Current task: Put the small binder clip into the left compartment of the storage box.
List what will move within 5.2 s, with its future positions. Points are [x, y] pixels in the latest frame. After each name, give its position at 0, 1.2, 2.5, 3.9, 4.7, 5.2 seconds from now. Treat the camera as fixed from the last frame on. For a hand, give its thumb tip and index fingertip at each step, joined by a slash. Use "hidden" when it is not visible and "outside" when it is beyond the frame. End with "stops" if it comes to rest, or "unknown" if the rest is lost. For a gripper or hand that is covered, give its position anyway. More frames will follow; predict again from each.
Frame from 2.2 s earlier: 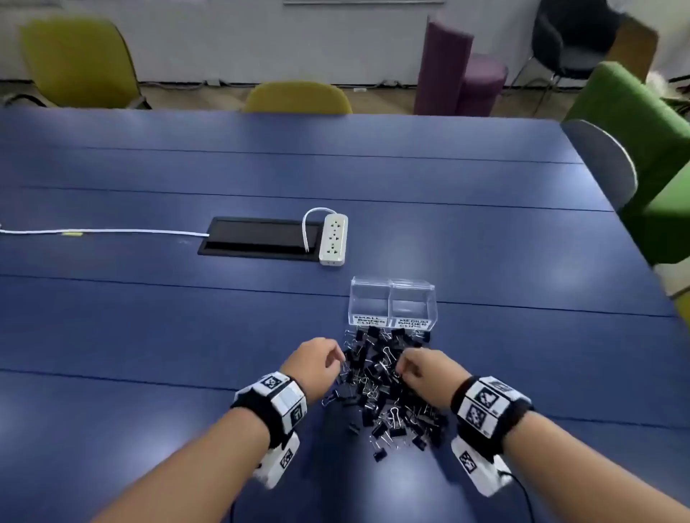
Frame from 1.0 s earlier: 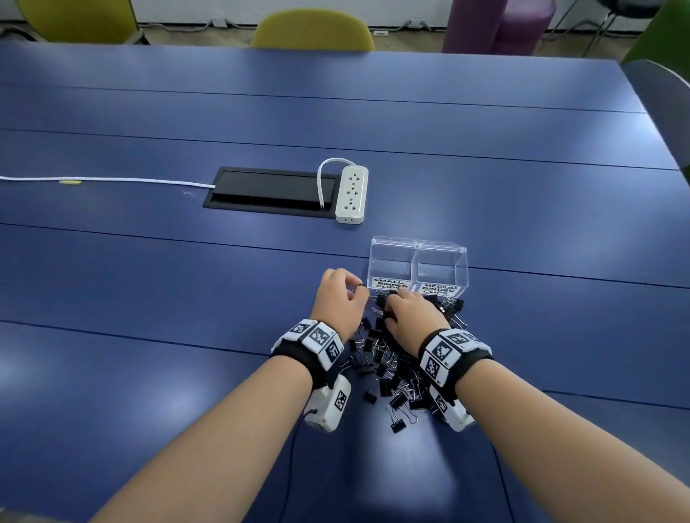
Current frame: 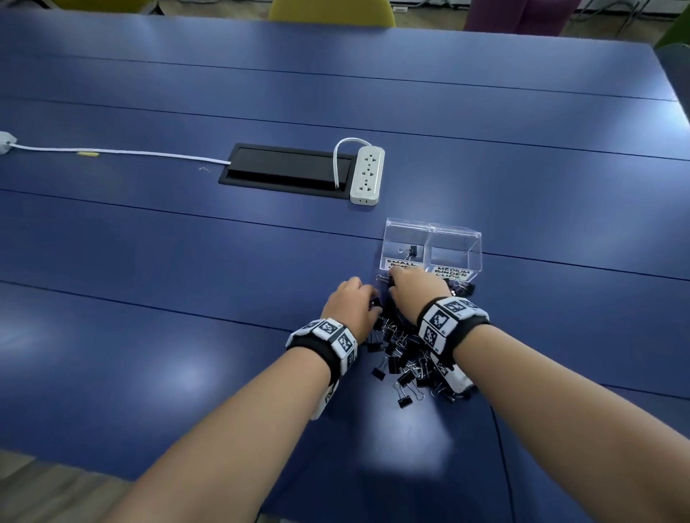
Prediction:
left hand: [379, 305]/[375, 292] [356, 314]/[356, 305] [401, 292]/[413, 282] [393, 297]/[405, 295] [449, 316]/[453, 300] [436, 313]/[447, 312]
right hand: [398, 285]/[395, 278] [399, 304]/[394, 296] [446, 309]/[434, 296] [443, 238]/[441, 239] [475, 307]/[467, 293] [472, 307]/[478, 312]

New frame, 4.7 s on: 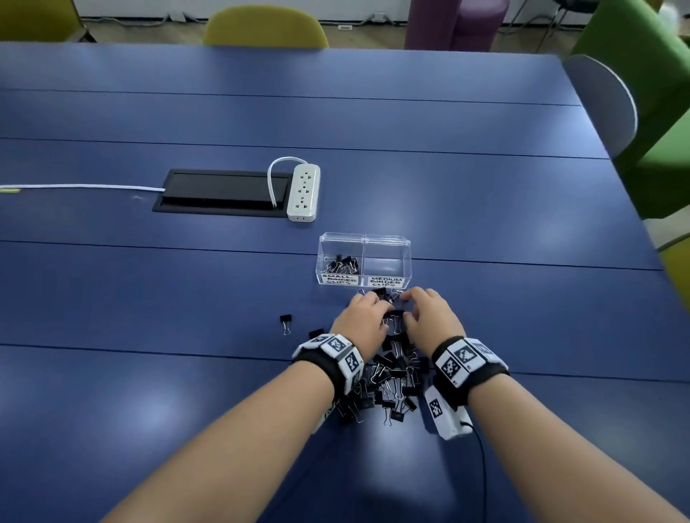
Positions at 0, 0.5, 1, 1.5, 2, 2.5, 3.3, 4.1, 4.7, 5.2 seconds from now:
left hand: [385, 325]/[389, 308] [372, 324]/[382, 322] [340, 267]/[348, 262] [275, 295]/[287, 290] [280, 331]/[293, 315] [279, 322]/[276, 319] [307, 303]/[321, 302] [308, 342]/[313, 339] [329, 354]/[310, 346] [305, 331]/[308, 334]
right hand: [408, 313]/[401, 300] [406, 314]/[411, 318] [402, 299]/[403, 310] [340, 258]/[331, 258] [323, 332]/[316, 326] [295, 345]/[301, 328] [345, 261]/[342, 254] [356, 330]/[346, 330] [341, 337]/[340, 330] [355, 293]/[346, 293]

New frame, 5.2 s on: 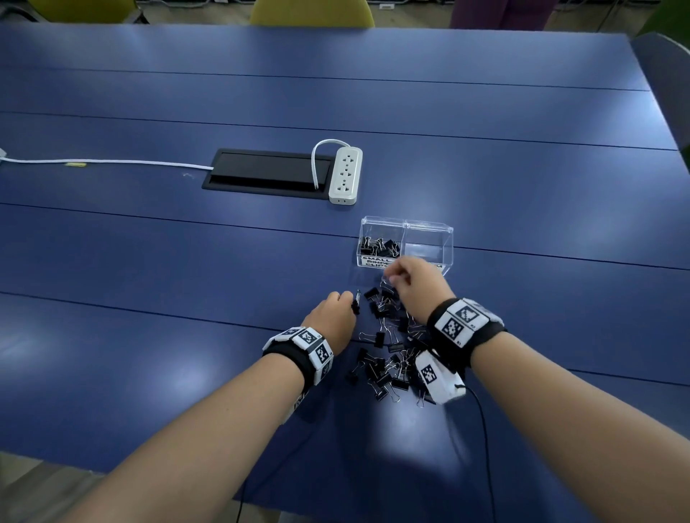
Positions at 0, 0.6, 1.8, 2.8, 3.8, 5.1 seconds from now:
left hand: [344, 310]/[345, 313] [367, 303]/[353, 298] [374, 243]/[379, 243] [373, 315]/[375, 299] [375, 323]/[370, 311] [369, 279]/[371, 280]
right hand: [395, 276]/[386, 276] [396, 300]/[387, 301] [425, 292]/[418, 292] [397, 305]/[383, 293] [413, 291]/[402, 301] [401, 249]/[388, 235]

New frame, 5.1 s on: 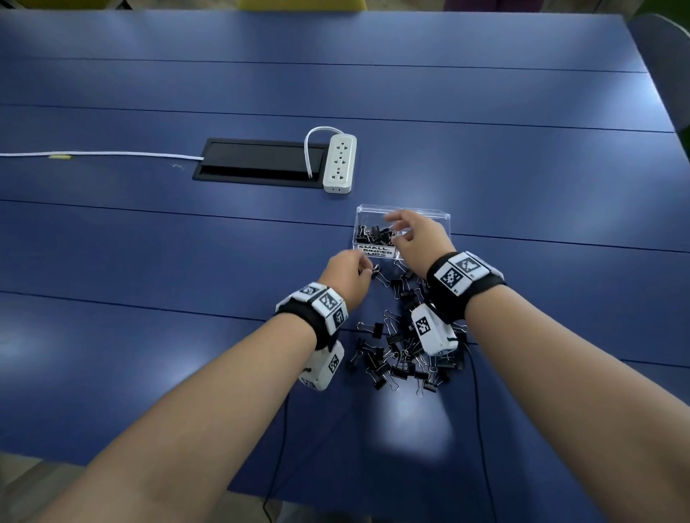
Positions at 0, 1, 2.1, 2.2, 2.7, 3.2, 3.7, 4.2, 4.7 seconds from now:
left hand: [366, 268]/[368, 269] [381, 330]/[380, 322] [335, 320]/[360, 319] [336, 321]/[358, 321] [367, 353]/[369, 332] [366, 337]/[360, 331] [363, 323]/[367, 321] [345, 327]/[356, 318] [353, 321]/[352, 316]
right hand: [398, 235]/[385, 222] [387, 346]/[390, 345] [393, 340]/[387, 330] [394, 347]/[392, 333] [401, 308]/[406, 302] [388, 220]/[384, 226] [416, 274]/[407, 278] [434, 302]/[427, 303] [405, 289]/[398, 282]

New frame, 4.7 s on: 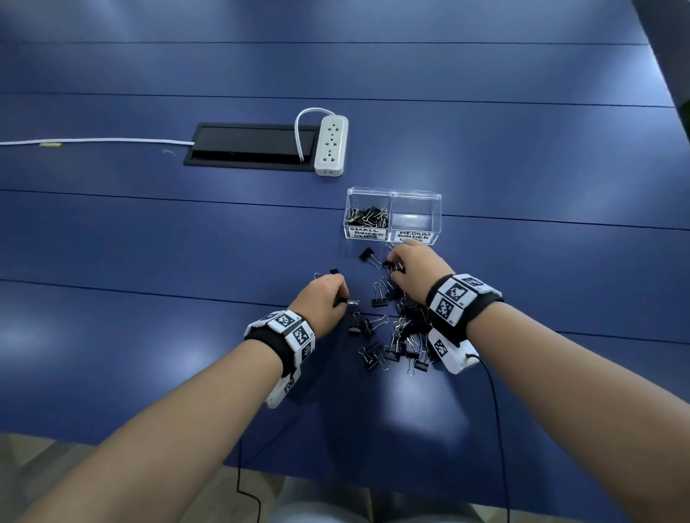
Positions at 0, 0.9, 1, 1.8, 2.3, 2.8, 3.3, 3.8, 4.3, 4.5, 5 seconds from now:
left hand: [344, 303]/[344, 298] [352, 284]/[357, 282] [355, 318]/[355, 310] [345, 320]/[358, 306] [376, 360]/[363, 344] [357, 342]/[345, 332] [358, 333]/[344, 329] [366, 234]/[358, 233] [366, 216]/[368, 214] [376, 262]/[382, 262] [372, 306]/[379, 305]
right hand: [396, 271]/[389, 263] [381, 215]/[378, 208] [385, 243]/[378, 240] [400, 352]/[395, 345] [393, 344]/[385, 333] [410, 331]/[405, 315] [399, 343]/[407, 331] [405, 321]/[396, 314] [393, 199]/[383, 203] [391, 198]/[383, 200] [444, 306]/[438, 293]

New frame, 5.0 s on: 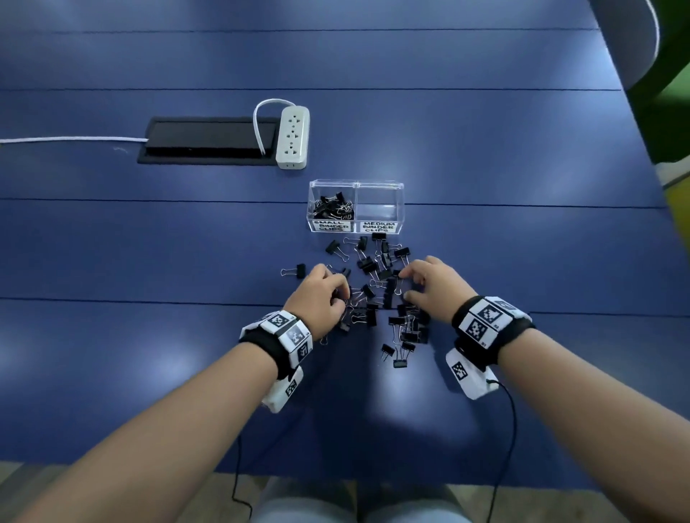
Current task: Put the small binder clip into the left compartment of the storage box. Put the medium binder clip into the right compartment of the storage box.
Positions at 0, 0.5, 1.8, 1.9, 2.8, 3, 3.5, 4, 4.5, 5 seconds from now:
left hand: [339, 298]/[346, 297] [334, 280]/[349, 269] [352, 296]/[363, 295] [360, 303]/[367, 300] [368, 297]/[366, 290] [349, 266]/[352, 268] [335, 201]/[337, 200] [391, 307]/[397, 296] [371, 288]/[373, 281] [376, 286]/[390, 272]
right hand: [410, 294]/[404, 281] [392, 312]/[398, 310] [403, 292]/[413, 287] [399, 295]/[410, 284] [346, 186]/[348, 199] [341, 193]/[330, 193] [414, 276]/[402, 282] [405, 326]/[409, 315] [442, 273]/[426, 275] [405, 253]/[403, 248]

